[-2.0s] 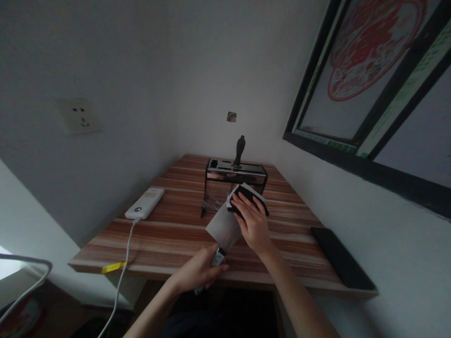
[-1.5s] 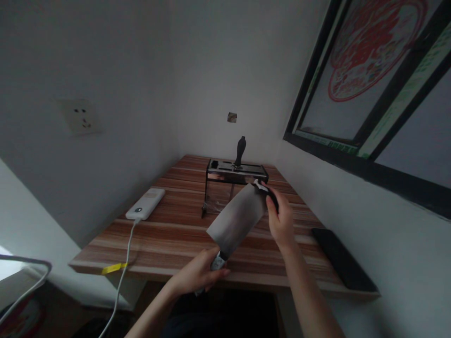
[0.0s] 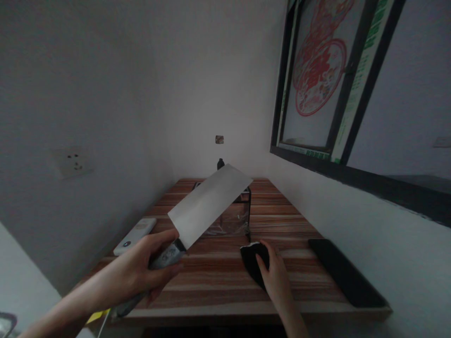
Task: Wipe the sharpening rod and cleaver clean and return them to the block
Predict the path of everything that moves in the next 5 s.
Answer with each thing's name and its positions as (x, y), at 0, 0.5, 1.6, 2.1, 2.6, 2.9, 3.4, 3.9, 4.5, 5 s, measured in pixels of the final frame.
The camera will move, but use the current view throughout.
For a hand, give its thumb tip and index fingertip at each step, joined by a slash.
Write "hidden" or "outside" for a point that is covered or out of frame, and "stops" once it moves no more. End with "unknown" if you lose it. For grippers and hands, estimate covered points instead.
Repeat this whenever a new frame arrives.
steel cleaver: (204, 208) hidden (241, 143) (239, 146) (238, 147) (234, 152) (234, 157) (233, 158) (234, 162) (231, 168)
right hand: (260, 254)/(260, 241) (258, 255)/(255, 244) (249, 215)/(250, 210) (246, 217)/(247, 214) stops

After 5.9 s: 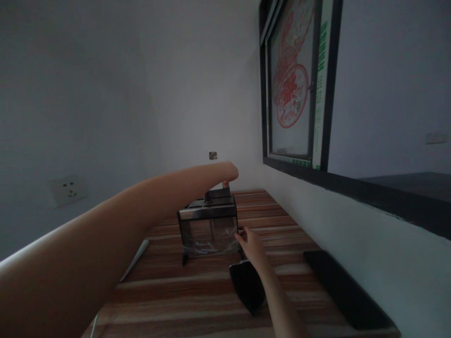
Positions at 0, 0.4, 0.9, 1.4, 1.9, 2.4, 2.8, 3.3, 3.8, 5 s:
steel cleaver: (220, 194) (223, 211) (223, 218) (222, 220) (223, 220) (223, 221) (223, 221) (223, 221) (223, 221) (245, 213)
black and steel knife block: (208, 228) (208, 228) (208, 228) (208, 228) (208, 228) (208, 228) (208, 228) (208, 228) (208, 225) (235, 216)
left hand: (224, 188)/(228, 186) (223, 194)/(228, 189) (224, 198)/(229, 193) (226, 198)/(230, 194) (229, 199)/(231, 195) (235, 193)/(237, 192) (246, 212)/(246, 211) (167, 228)/(168, 220) (186, 231)/(191, 216) (211, 221)/(212, 206)
right hand: (236, 234)/(237, 231) (236, 234)/(237, 233) (236, 234)/(237, 233) (236, 234)/(237, 233) (236, 234)/(236, 233) (237, 234)/(237, 233) (237, 235)/(237, 233) (238, 226)/(241, 212) (235, 225)/(230, 210) (259, 215)/(256, 202)

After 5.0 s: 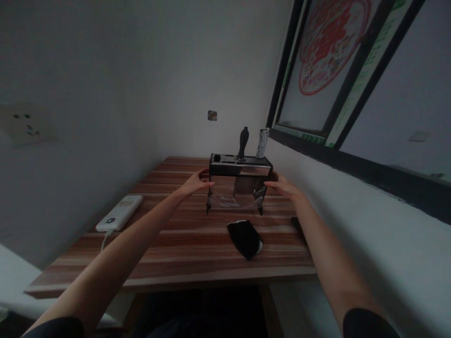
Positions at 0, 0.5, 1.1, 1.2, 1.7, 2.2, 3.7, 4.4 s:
steel cleaver: (249, 180) (268, 184) (267, 188) stops
black cleaning cloth: (245, 238) (245, 238) (245, 238) (245, 238) (245, 238) (244, 238) (261, 232) (263, 232)
black and steel knife block: (239, 182) (260, 187) stops
left hand: (214, 184)/(214, 170) (238, 187)/(235, 174) (239, 190)/(236, 176) (240, 190)/(236, 176) (238, 195)/(234, 177) (230, 238)/(237, 224) (225, 231)/(229, 230) (221, 246)/(227, 241)
right hand: (263, 184)/(261, 171) (284, 187)/(281, 177) (284, 190)/(281, 180) (284, 190)/(281, 180) (287, 191)/(286, 183) (248, 239)/(256, 236) (269, 225)/(264, 224) (209, 229)/(211, 233)

